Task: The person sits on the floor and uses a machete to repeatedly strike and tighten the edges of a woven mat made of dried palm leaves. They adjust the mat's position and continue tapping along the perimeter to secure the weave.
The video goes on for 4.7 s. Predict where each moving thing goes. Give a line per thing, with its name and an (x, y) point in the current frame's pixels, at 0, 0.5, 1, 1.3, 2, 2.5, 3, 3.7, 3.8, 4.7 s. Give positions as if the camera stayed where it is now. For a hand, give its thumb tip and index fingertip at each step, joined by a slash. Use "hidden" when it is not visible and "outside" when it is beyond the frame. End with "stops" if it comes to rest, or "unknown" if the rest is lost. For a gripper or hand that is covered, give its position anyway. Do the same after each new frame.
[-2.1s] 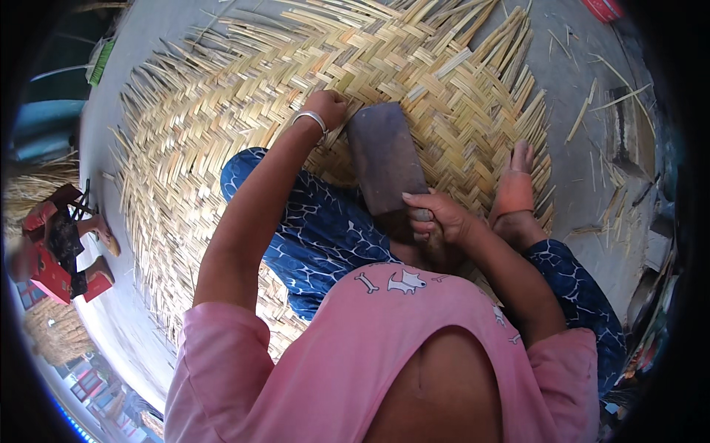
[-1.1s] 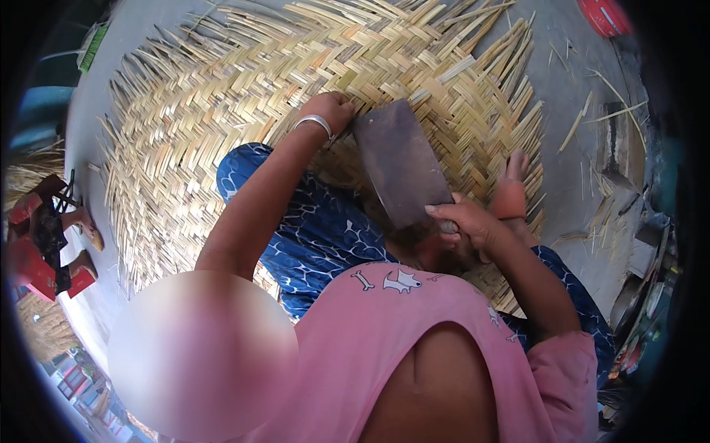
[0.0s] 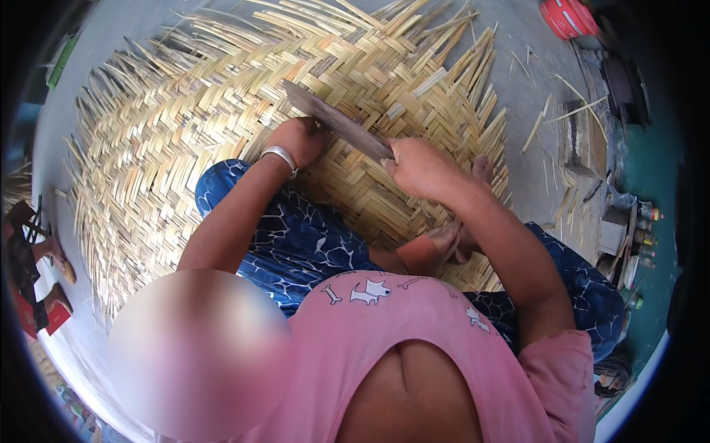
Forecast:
broad dark metal cleaver: (344, 125) (351, 121) (326, 105) (324, 105) (316, 113) (326, 84) (322, 90) (324, 90) (325, 90) (344, 93)
left hand: (326, 134)/(311, 135) (327, 131)/(309, 140) (327, 136)/(321, 137) (332, 125)/(324, 136) (329, 132)/(317, 144) (330, 130)/(325, 143) (328, 133)/(324, 144) (324, 136)/(321, 147) (324, 135)/(322, 146) (333, 115)/(334, 123)
right hand: (387, 164)/(386, 155) (385, 162)/(388, 158) (366, 139)/(372, 135) (365, 142)/(368, 133) (367, 153)/(363, 145) (354, 124)/(360, 116) (348, 130)/(355, 123) (351, 135)/(354, 130) (352, 135)/(355, 129) (358, 141)/(363, 142)

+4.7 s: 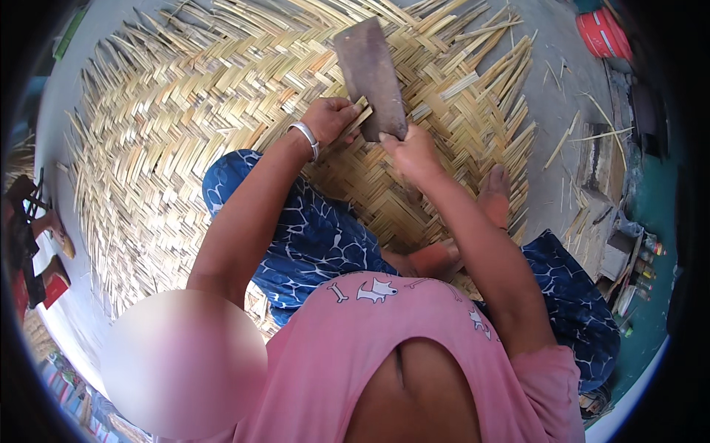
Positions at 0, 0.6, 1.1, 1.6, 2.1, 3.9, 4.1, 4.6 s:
broad dark metal cleaver: (374, 86) (432, 115) (434, 117) (445, 104) (437, 117) (438, 128) stops
left hand: (359, 108)/(358, 117) (357, 116)/(349, 125) (354, 121)/(344, 127) (358, 123)/(357, 119) (365, 116)/(362, 109) (368, 110)/(360, 109) (365, 113)/(357, 113) (343, 119)/(331, 122)
right hand: (382, 139)/(387, 139) (430, 159)/(430, 160) (430, 160)/(430, 162) (439, 155)/(442, 150) (453, 143)/(462, 138) (376, 103)/(375, 101) (373, 105)/(371, 107) (357, 118)/(348, 130)

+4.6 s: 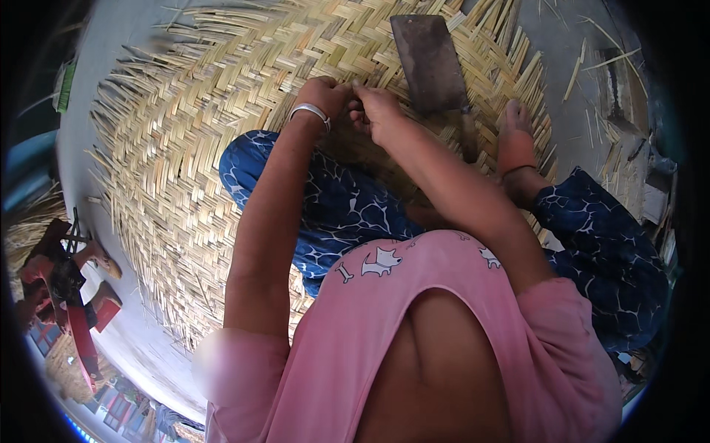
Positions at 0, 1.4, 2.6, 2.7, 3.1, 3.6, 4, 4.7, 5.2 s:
broad dark metal cleaver: (432, 69) (432, 69) (432, 69) (432, 69) (426, 65) (427, 66) (423, 71) (421, 61) (408, 62)
left hand: (343, 86)/(334, 93) (349, 81)/(338, 87) (350, 78)/(336, 87) (350, 85)/(331, 89) (347, 108)/(326, 108) (342, 104)/(322, 103) (339, 96)/(324, 102) (346, 88)/(329, 99) (347, 85)/(330, 91)
right hand: (354, 81)/(349, 95) (351, 89)/(346, 100) (352, 90)/(349, 104) (363, 90)/(359, 103) (449, 96)/(457, 84) (457, 119)/(469, 98) (442, 124)/(439, 116) (476, 99)/(468, 92) (466, 105)/(460, 89)

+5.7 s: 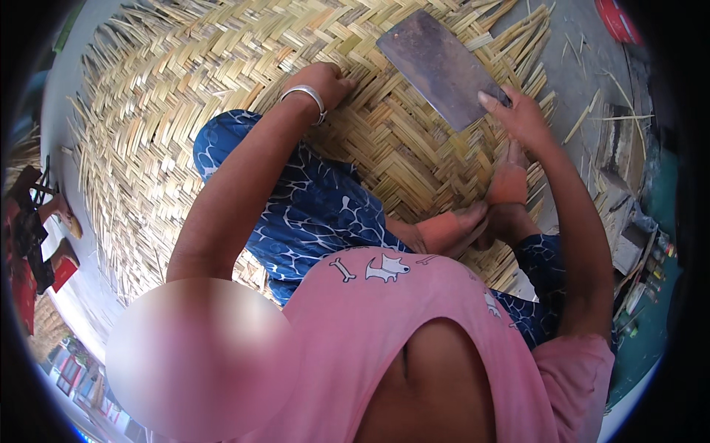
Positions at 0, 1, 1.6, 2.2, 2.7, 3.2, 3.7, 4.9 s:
broad dark metal cleaver: (446, 73) (434, 54) (433, 59) (434, 64) (449, 70) (426, 13) (360, 44) (358, 89)
left hand: (351, 82)/(336, 85) (355, 85)/(334, 96) (352, 83)/(334, 96) (356, 82)/(334, 92) (348, 73)/(319, 86) (340, 101)/(327, 103) (327, 67)/(336, 82) (225, 223)/(209, 214)
right hand: (481, 100)/(494, 91) (474, 44)/(480, 42) (482, 53)/(487, 54) (489, 55)/(491, 49) (496, 86)/(504, 93) (473, 60)/(483, 62) (413, 106)/(424, 101) (386, 146)/(395, 122)

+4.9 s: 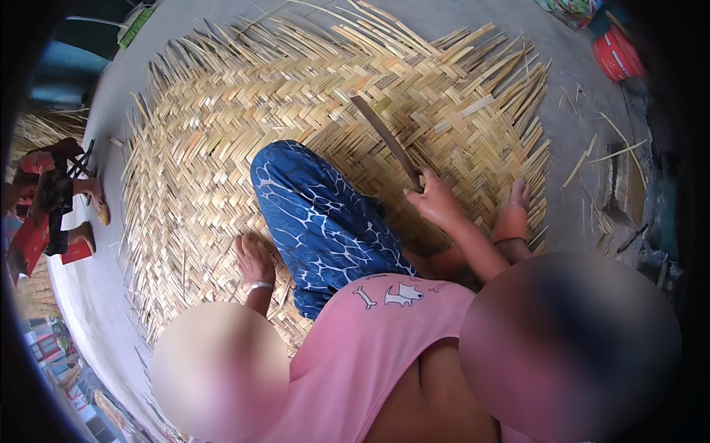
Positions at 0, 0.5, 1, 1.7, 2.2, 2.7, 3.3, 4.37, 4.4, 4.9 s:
broad dark metal cleaver: (389, 142) (382, 144) (417, 22) (546, 86) (535, 144) (533, 172) (526, 159) (520, 171) (518, 170) (507, 170)
left hand: (258, 243)/(245, 232) (272, 274)/(254, 261) (382, 136)/(378, 125) (381, 144)/(378, 131) (403, 169)/(365, 140) (388, 153)/(379, 146) (384, 147)/(378, 136) (384, 139)/(376, 134) (385, 133)/(377, 134) (530, 109)/(517, 111)
right hand: (408, 190)/(417, 172) (428, 178)/(425, 156) (487, 56)/(469, 22) (595, 124)/(584, 96) (571, 180)/(566, 165) (559, 204)/(552, 173) (556, 192)/(555, 168) (535, 215)/(539, 193) (534, 215)/(538, 194) (524, 219)/(522, 195)

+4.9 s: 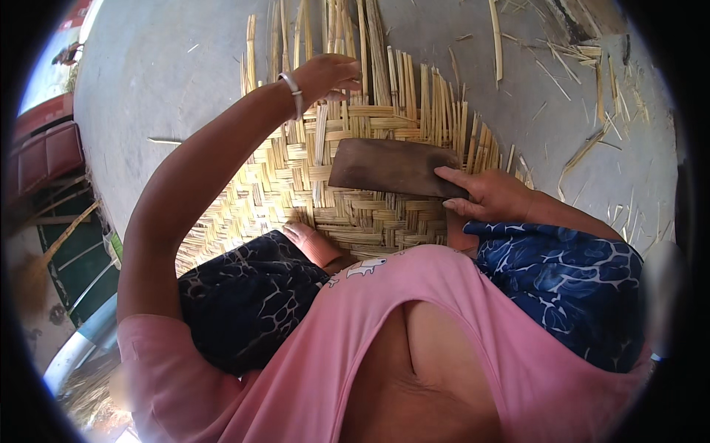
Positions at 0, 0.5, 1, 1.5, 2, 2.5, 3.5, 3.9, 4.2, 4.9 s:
broad dark metal cleaver: (397, 168) (395, 161) (394, 140) (389, 135) (396, 123) (393, 125) (398, 119) (409, 122) (408, 123) (393, 127)
bunch of dried palm strip ends: (373, 35) (373, 35) (373, 35) (373, 35) (367, 27) (362, 27) (365, 29) (408, 28) (425, 32) outside
left hand: (359, 64)/(359, 69) (373, 69)/(370, 66) (379, 70)/(366, 61) (390, 55)/(380, 57) (383, 57)/(380, 58) (373, 47)/(369, 48) (367, 29)/(376, 42) (397, 53)/(392, 67) (410, 68)/(402, 74) outside/(380, 2)
right hand: (453, 208)/(440, 169) (452, 204)/(440, 168) (452, 188)/(439, 146) (449, 183)/(440, 144) (448, 171)/(444, 133) (445, 173)/(441, 134) (440, 164)/(444, 124) (433, 161)/(436, 120) (430, 159)/(435, 120) (439, 169)/(441, 135)

